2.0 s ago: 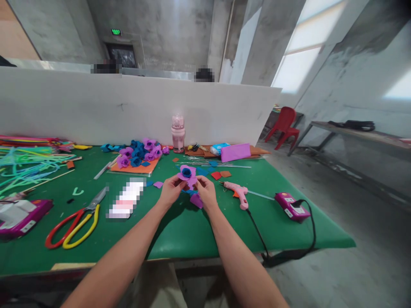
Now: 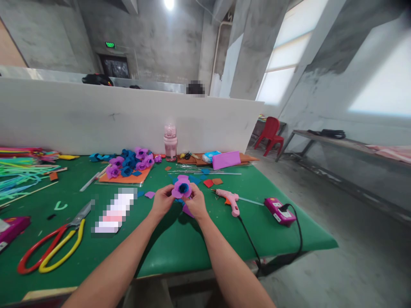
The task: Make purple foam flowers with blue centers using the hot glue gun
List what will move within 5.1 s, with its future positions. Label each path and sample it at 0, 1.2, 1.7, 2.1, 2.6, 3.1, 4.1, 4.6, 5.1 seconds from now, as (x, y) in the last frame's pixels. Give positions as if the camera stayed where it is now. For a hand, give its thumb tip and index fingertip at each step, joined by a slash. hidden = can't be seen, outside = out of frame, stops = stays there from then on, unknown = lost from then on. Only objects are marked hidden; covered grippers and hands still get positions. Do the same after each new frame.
right hand: (180, 194)/(180, 190) (187, 186)/(185, 188) (185, 187)/(183, 189) (184, 188)/(183, 189) (186, 187)/(183, 190) (186, 186)/(184, 190) (187, 186)/(185, 192) (190, 183)/(186, 192) (187, 186)/(187, 190)

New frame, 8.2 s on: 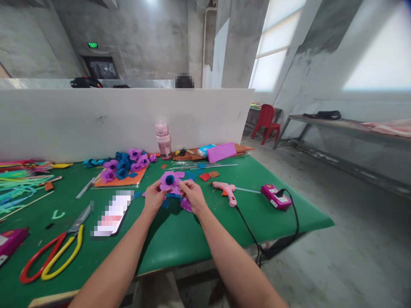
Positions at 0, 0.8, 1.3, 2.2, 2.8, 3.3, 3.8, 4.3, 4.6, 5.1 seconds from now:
purple foam flower with blue center: (170, 181) (172, 183) (163, 185) (156, 178) (152, 172) (163, 173) (167, 179) (167, 178) (173, 182) (171, 182)
purple foam petal: hidden hidden hidden (193, 198) (193, 198) (193, 198) (179, 197) (176, 196) (178, 205) (179, 204)
left hand: (172, 187)/(171, 184) (173, 189)/(174, 184) (165, 186)/(163, 181) (152, 183)/(153, 180) (155, 179)/(155, 179) (163, 182)/(165, 180) (174, 189)/(173, 194) (175, 196)/(173, 194) stops
right hand: (180, 182)/(180, 187) (178, 185)/(179, 190) (187, 180)/(185, 188) (252, 217)/(249, 210) (200, 197)/(199, 201) (200, 198)/(200, 199) (181, 197)/(181, 198) (177, 199)/(180, 201) (214, 195)/(215, 195) (226, 196)/(229, 199)

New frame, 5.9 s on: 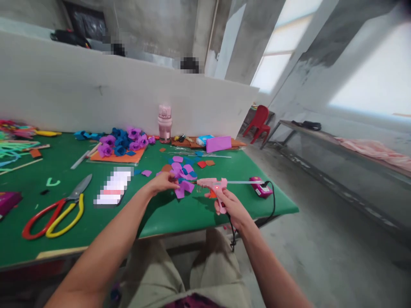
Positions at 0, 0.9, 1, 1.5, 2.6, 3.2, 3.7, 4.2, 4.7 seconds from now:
purple foam flower with blue center: (177, 170) (180, 180) stops
pink hot glue gun: (215, 187) (197, 195) (195, 195) (194, 195) (196, 195) (198, 194) (200, 194) (201, 194) (205, 193)
purple foam petal: (186, 185) (179, 196) stops
right hand: (215, 189)/(210, 191) (198, 202)/(197, 206) (198, 202)/(197, 206) (197, 202)/(195, 204) (197, 202)/(197, 204) (199, 201)/(199, 204) (201, 201)/(200, 201) (202, 201)/(201, 202) (206, 197)/(204, 204)

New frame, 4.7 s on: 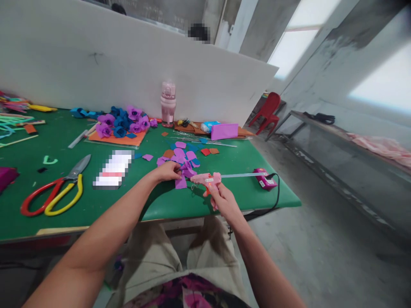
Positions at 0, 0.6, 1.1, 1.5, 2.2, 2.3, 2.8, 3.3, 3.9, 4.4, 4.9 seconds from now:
pink hot glue gun: (209, 181) (201, 183) (197, 184) (203, 184) (198, 184) (196, 184) (195, 184) (195, 184) (195, 184) (196, 184) (209, 182)
right hand: (210, 186)/(207, 192) (202, 189)/(200, 191) (199, 190)/(198, 191) (204, 190)/(202, 191) (199, 190)/(196, 190) (198, 191)/(196, 190) (197, 191)/(195, 189) (196, 191)/(196, 189) (197, 191)/(196, 189) (198, 191)/(197, 189) (209, 186)/(207, 191)

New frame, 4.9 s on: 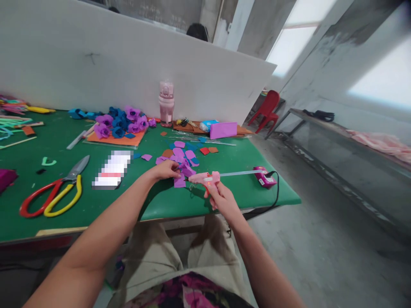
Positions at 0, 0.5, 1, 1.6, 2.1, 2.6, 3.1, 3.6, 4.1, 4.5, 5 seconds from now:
purple foam flower with blue center: (184, 168) (179, 153) (176, 146) (177, 136) (167, 129) (170, 138) (174, 137) (179, 140) (182, 142) stops
pink hot glue gun: (208, 181) (223, 172) (227, 165) (229, 170) stops
purple foam petal: (180, 181) (182, 170) (181, 167) (181, 152) (189, 139) (192, 138) (188, 140) (187, 141) (187, 142) (187, 141) (186, 150)
left hand: (183, 178)/(177, 174) (184, 165)/(177, 162) (180, 161)/(176, 159) (181, 146)/(176, 146) (169, 138)/(170, 138) (172, 145)/(172, 144) (179, 147)/(175, 148) (181, 150)/(178, 150) (183, 152)/(180, 151) stops
right hand: (208, 185)/(206, 190) (221, 179)/(219, 179) (227, 168)/(228, 172) (186, 150)/(185, 154) (191, 142)/(188, 145) (194, 141)/(190, 143) (192, 143)/(188, 145) (190, 145)/(185, 146) (191, 145)/(186, 147) (190, 144)/(186, 147) (188, 142)/(184, 143)

